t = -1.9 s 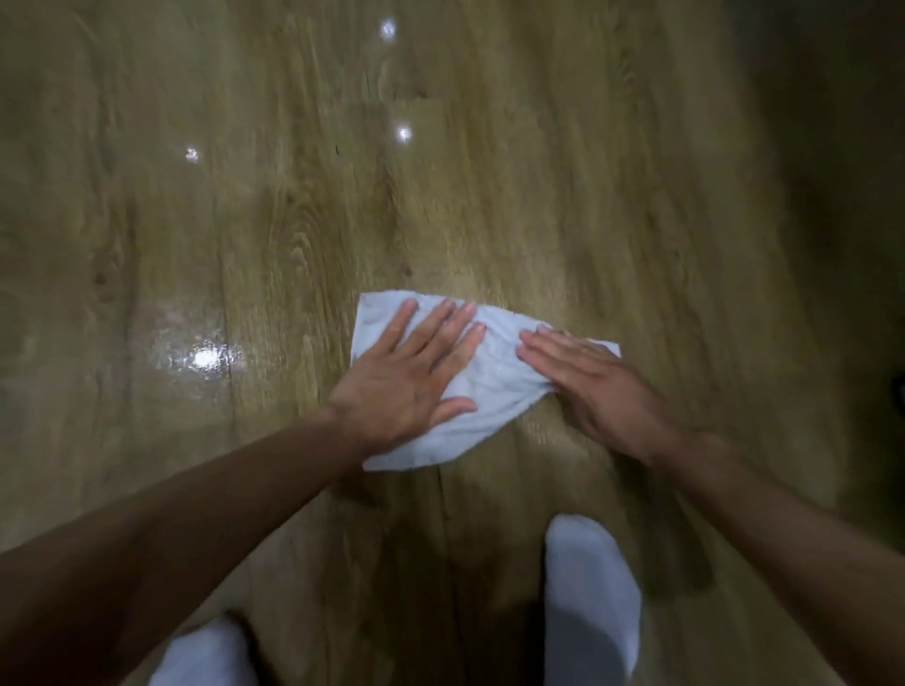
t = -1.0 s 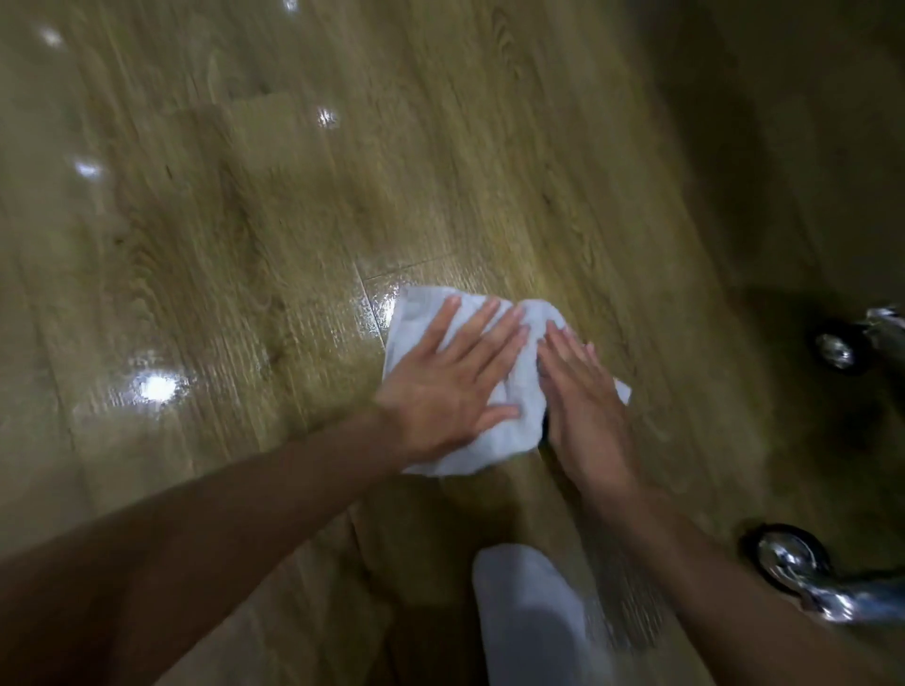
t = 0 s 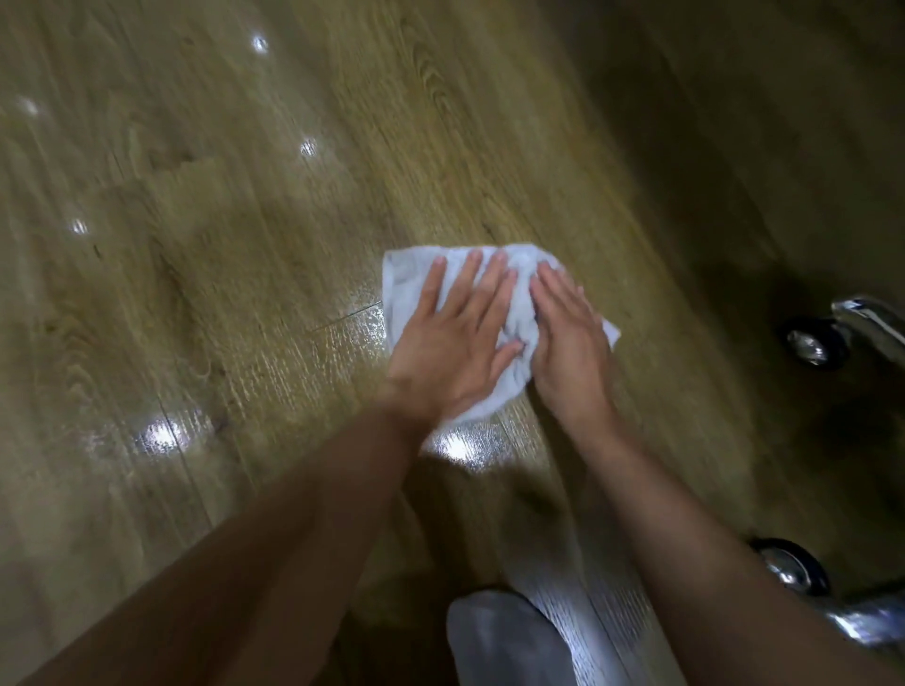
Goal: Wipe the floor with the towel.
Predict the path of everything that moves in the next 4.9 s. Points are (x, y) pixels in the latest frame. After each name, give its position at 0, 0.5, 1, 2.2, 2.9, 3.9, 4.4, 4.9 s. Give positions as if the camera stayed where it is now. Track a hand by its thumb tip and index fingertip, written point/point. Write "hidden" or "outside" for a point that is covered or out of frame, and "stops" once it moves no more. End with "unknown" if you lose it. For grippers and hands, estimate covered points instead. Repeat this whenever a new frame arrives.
white towel: (489, 328) (440, 308) (363, 355) (193, 324) (66, 378) outside outside outside
left hand: (516, 333)/(503, 265) (455, 324)/(451, 249) (361, 385)/(356, 306) (189, 355)/(171, 268) (33, 412)/(41, 319) outside outside outside
right hand: (532, 312)/(531, 272) (481, 297)/(478, 256) (398, 341)/(387, 293) (229, 294)/(213, 246) (101, 362)/(84, 302) outside outside outside

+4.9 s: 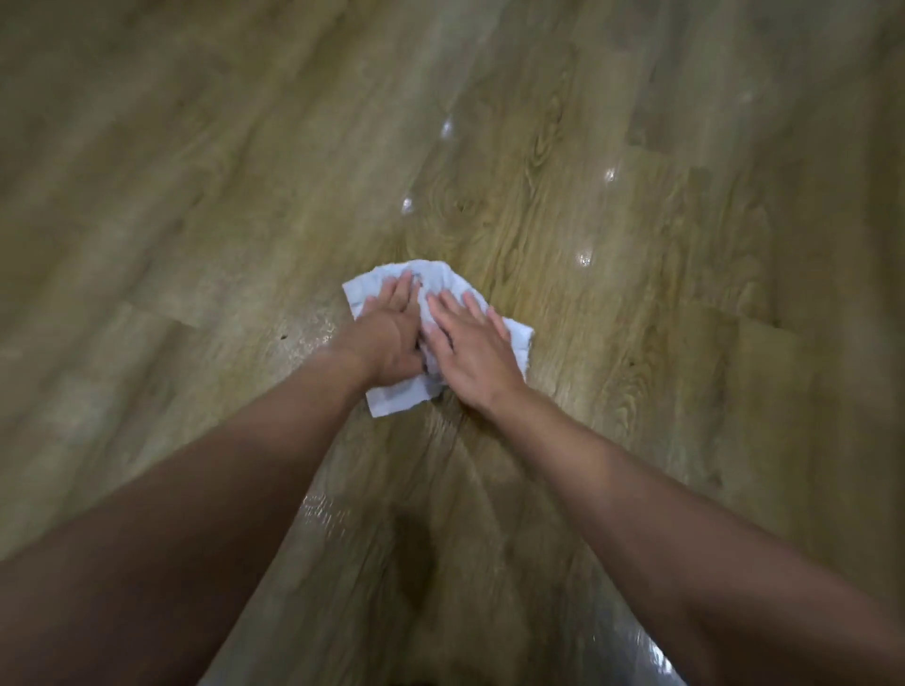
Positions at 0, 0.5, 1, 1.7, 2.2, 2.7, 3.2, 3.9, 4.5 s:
white towel: (428, 331) (349, 319) (275, 305) (229, 279) (281, 320) (229, 251) (186, 231) (155, 209) (160, 195)
left hand: (420, 348)/(415, 281) (335, 330)/(330, 274) (259, 310)/(242, 268) (232, 291)/(202, 250) (286, 336)/(258, 285) (219, 261)/(207, 225) (174, 232)/(172, 198) (145, 212)/(128, 167) (155, 195)/(134, 166)
right hand: (430, 321)/(429, 290) (340, 310)/(345, 274) (262, 295)/(261, 266) (224, 272)/(218, 247) (279, 322)/(276, 284) (214, 245)/(212, 215) (170, 223)/(175, 193) (161, 212)/(155, 177) (173, 207)/(159, 164)

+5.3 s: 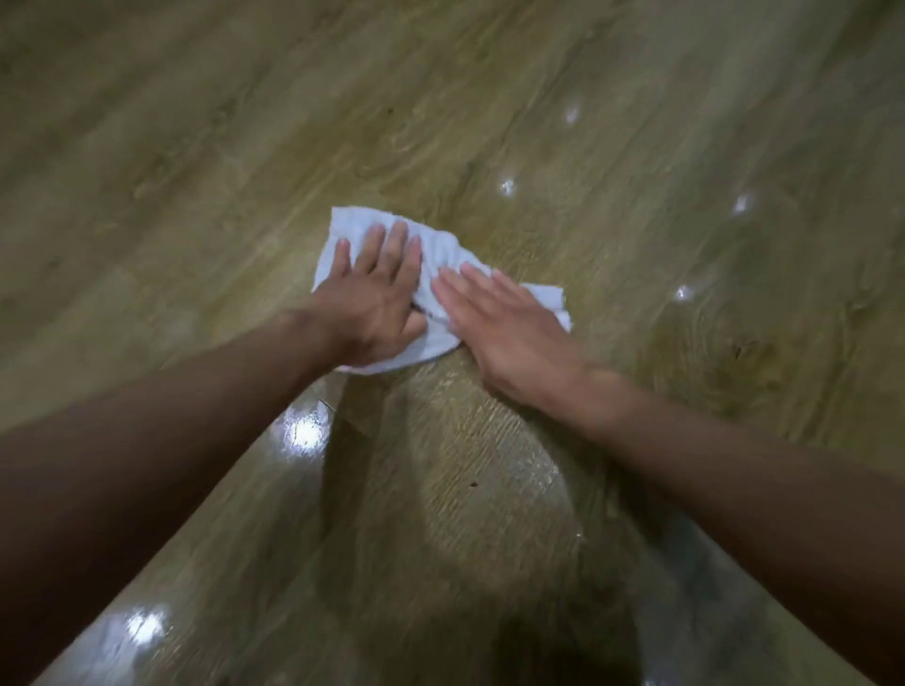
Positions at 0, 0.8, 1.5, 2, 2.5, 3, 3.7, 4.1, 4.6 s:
white towel: (426, 293) (533, 278) (652, 424) (704, 433) (784, 476) (879, 484) outside outside outside
left hand: (423, 308)/(404, 241) (535, 294)/(519, 228) (645, 455)/(653, 381) (696, 459)/(717, 386) (783, 498)/(795, 424) (879, 500)/(895, 426) outside outside outside
right hand: (466, 326)/(444, 281) (568, 307)/(561, 259) (665, 481)/(665, 425) (726, 490)/(723, 435) (827, 532)/(826, 465) outside outside outside outside

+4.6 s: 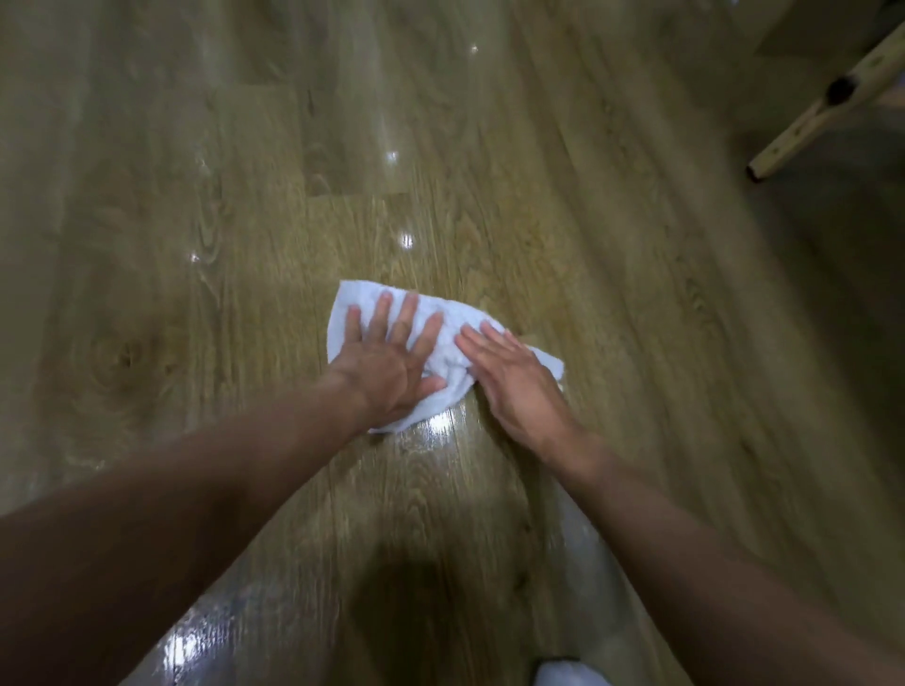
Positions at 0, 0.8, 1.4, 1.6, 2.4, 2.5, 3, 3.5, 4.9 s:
white towel: (436, 355) (500, 410) (534, 390) (539, 364) (619, 398) (628, 368) (662, 355) (678, 352) (634, 306)
left hand: (441, 376)/(436, 311) (503, 433)/(511, 365) (544, 415)/(541, 350) (550, 386)/(546, 323) (635, 420)/(639, 360) (646, 382)/(642, 324) (685, 369)/(679, 314) (700, 364)/(698, 311) (642, 322)/(643, 270)
right hand: (479, 364)/(462, 337) (548, 437)/(524, 403) (577, 409)/(559, 381) (587, 388)/(569, 362) (668, 421)/(648, 394) (672, 384)/(658, 357) (705, 371)/(693, 346) (718, 363)/(707, 338) (652, 295)/(655, 271)

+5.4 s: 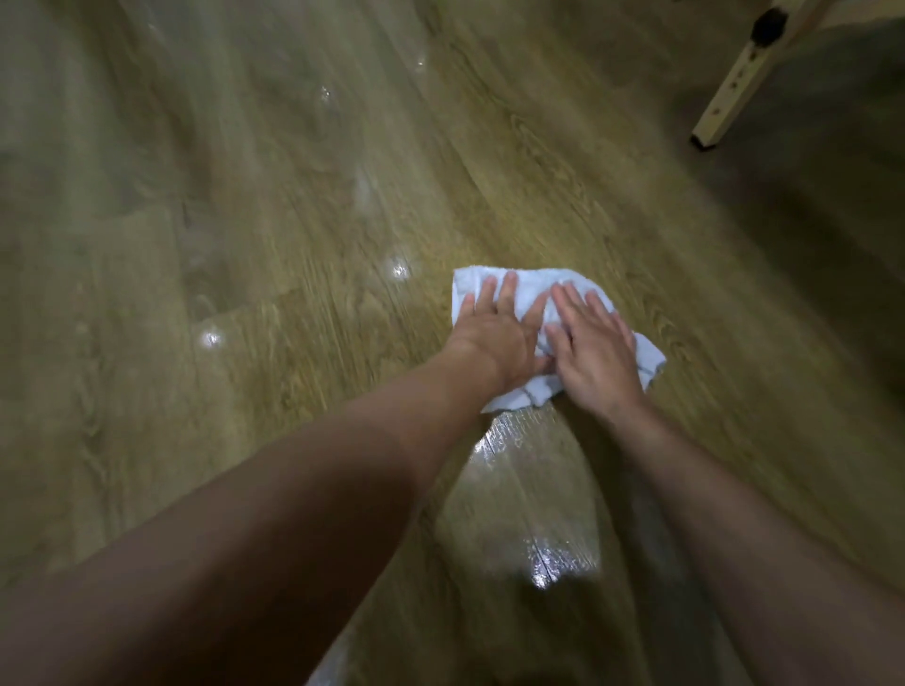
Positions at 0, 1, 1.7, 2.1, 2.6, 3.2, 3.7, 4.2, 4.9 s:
white towel: (544, 335) (443, 332) (374, 409) (314, 384) (292, 470) (212, 450) (156, 479) (103, 525) (25, 555)
left hand: (554, 357)/(538, 289) (441, 343)/(427, 289) (368, 431)/(358, 362) (307, 417)/(297, 346) (269, 486)/(263, 438) (183, 506)/(179, 415) (116, 545)/(117, 441) (41, 610)/(42, 492) outside
right hand: (552, 320)/(555, 285) (451, 325)/(448, 285) (372, 408)/(370, 363) (309, 372)/(309, 327) (283, 463)/(279, 407) (200, 458)/(192, 395) (133, 511)/(132, 427) (58, 577)/(58, 481) outside

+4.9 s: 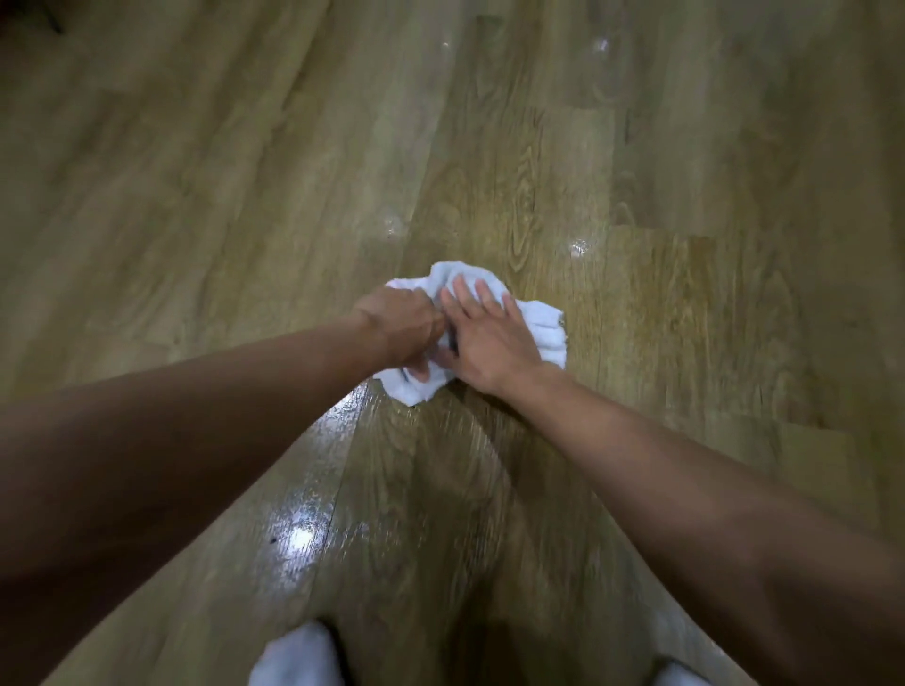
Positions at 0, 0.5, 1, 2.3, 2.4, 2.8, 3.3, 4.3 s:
white towel: (464, 330) (432, 332) (401, 329) (324, 375) (316, 360) (276, 377) (228, 345) (118, 327)
left hand: (425, 367)/(421, 322) (396, 368)/(397, 323) (374, 349)/(371, 309) (303, 401)/(298, 327) (290, 389)/(288, 316) (234, 386)/(235, 334) (184, 365)/(182, 315) (90, 346)/(83, 309)
right hand: (431, 343)/(446, 286) (401, 336)/(409, 285) (381, 330)/(393, 276) (307, 389)/(319, 342) (308, 370)/(309, 327) (261, 398)/(263, 349) (209, 372)/(205, 331) (97, 343)/(82, 309)

